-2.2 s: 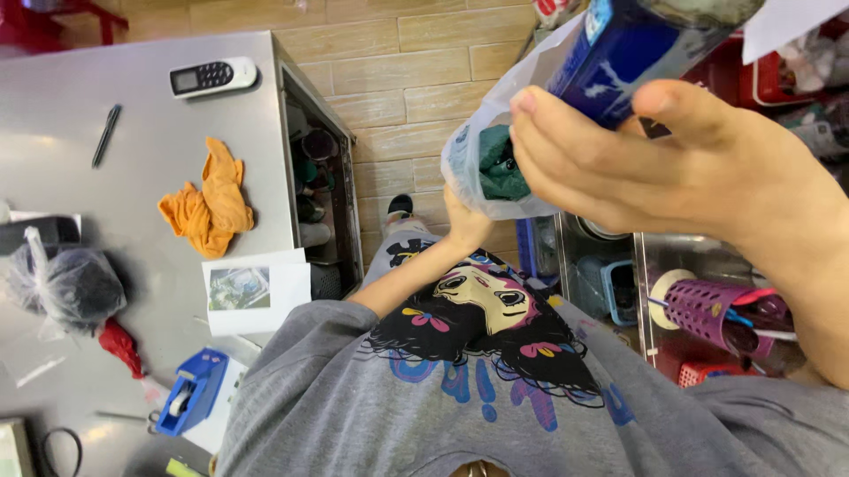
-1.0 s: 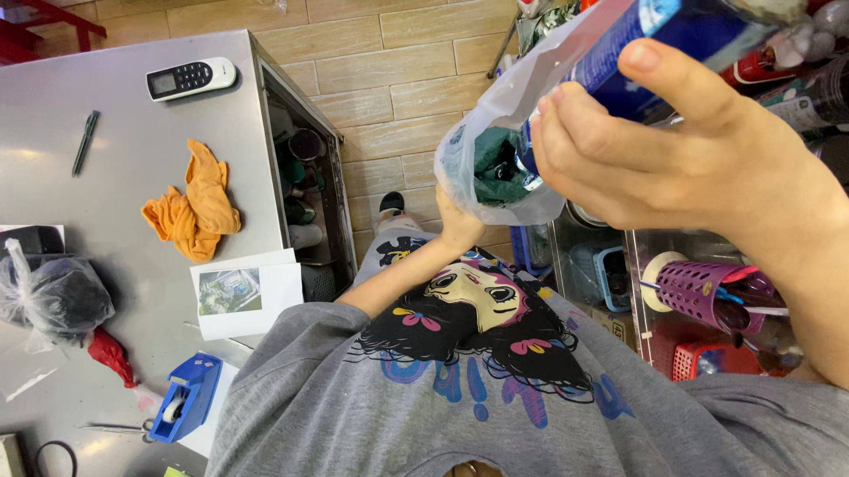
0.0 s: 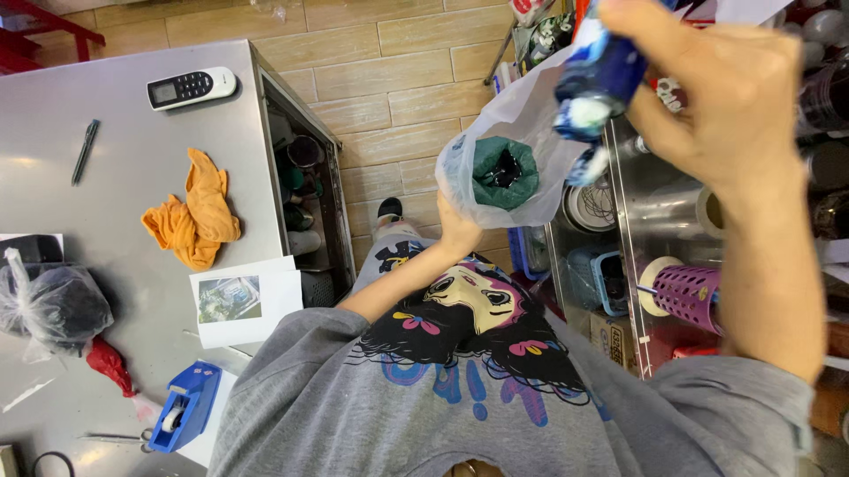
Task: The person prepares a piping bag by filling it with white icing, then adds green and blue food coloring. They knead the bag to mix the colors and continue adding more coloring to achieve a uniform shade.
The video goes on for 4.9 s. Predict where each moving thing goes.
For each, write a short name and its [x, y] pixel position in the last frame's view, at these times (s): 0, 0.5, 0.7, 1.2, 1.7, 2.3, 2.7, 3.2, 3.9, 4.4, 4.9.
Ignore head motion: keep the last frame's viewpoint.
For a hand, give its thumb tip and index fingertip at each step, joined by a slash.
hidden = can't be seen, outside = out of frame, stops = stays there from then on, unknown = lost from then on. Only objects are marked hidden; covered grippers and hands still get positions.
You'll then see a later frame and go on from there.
clear piping bag with green icing: [507, 162] [515, 156] [508, 157] [520, 143] [515, 162] [516, 167] [524, 173] [525, 173] [503, 168] [505, 159] [511, 155]
blue food coloring bottle: [617, 53] [670, 38] [605, 67] [710, 108] [684, 81] [677, 117] [680, 132] [650, 124] [566, 161] [560, 156] [590, 149]
left hand: [496, 202]/[463, 163] [496, 191]/[484, 161] [499, 184]/[486, 153] [490, 186]/[474, 152] [484, 187]/[476, 170] [475, 189]/[467, 170] [496, 202]/[487, 178] [486, 188]/[484, 143] [479, 155]/[483, 147] [476, 156]/[476, 135] [470, 157]/[472, 135]
right hand: [634, 71]/[612, 13] [603, 117]/[682, 62] [567, 148]/[657, 45] [652, 153]/[688, 101] [626, 124]/[677, 82] [626, 144]/[686, 106] [637, 159]/[680, 125] [585, 169]/[666, 112] [533, 202]/[556, 138] [528, 189]/[571, 139] [546, 178]/[587, 140]

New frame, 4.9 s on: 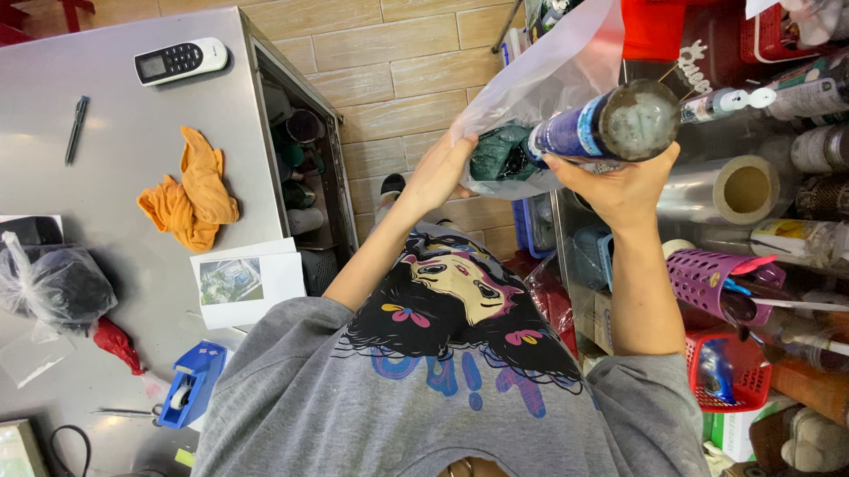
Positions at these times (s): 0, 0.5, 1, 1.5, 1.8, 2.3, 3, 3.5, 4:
blue food coloring bottle: [604, 129] [755, 144] [599, 136] [592, 136] [601, 135] [675, 146] [617, 155] [743, 197] [620, 145]
left hand: [473, 135]/[477, 110] [468, 138]/[472, 111] [472, 141]/[481, 116] [474, 149]/[481, 130] [475, 148]/[483, 128] [476, 144]/[484, 123] [476, 148]/[483, 129] [473, 144]/[482, 127] [472, 139]/[479, 122]
right hand: [554, 161]/[600, 118] [678, 151]/[794, 99] [544, 159]/[597, 116] [547, 171]/[588, 139] [551, 161]/[588, 134] [616, 166]/[718, 117] [562, 169]/[591, 149] [620, 163]/[673, 124] [560, 160]/[595, 139]

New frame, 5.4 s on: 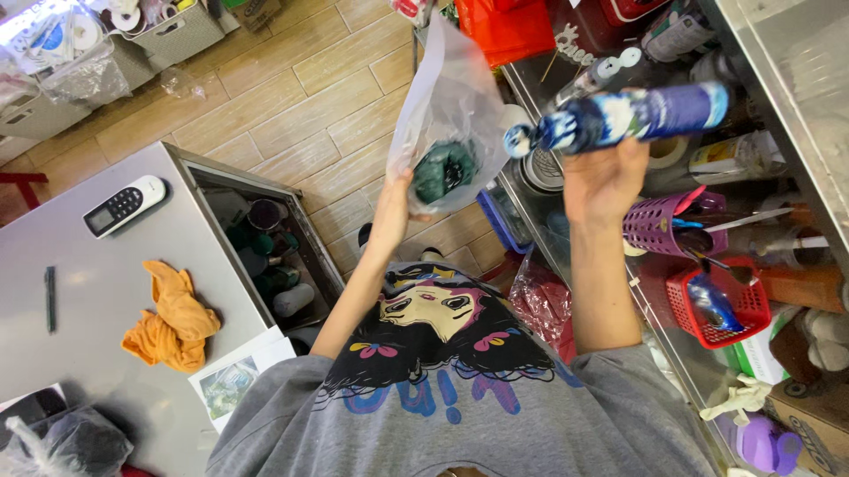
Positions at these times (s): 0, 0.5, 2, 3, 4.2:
clear piping bag with green icing: [448, 146] [439, 91] [417, 127] [447, 125] [450, 137]
blue food coloring bottle: [630, 117] [496, 196] [789, 39] [834, 34] hidden
left hand: [403, 168]/[408, 147] [406, 122]/[397, 100] [388, 163]/[391, 140] [417, 157]/[419, 137] [429, 228]/[366, 119]
right hand: [625, 141]/[627, 98] [484, 211]/[505, 175] outside [834, 51]/outside [423, 174]/[430, 137]

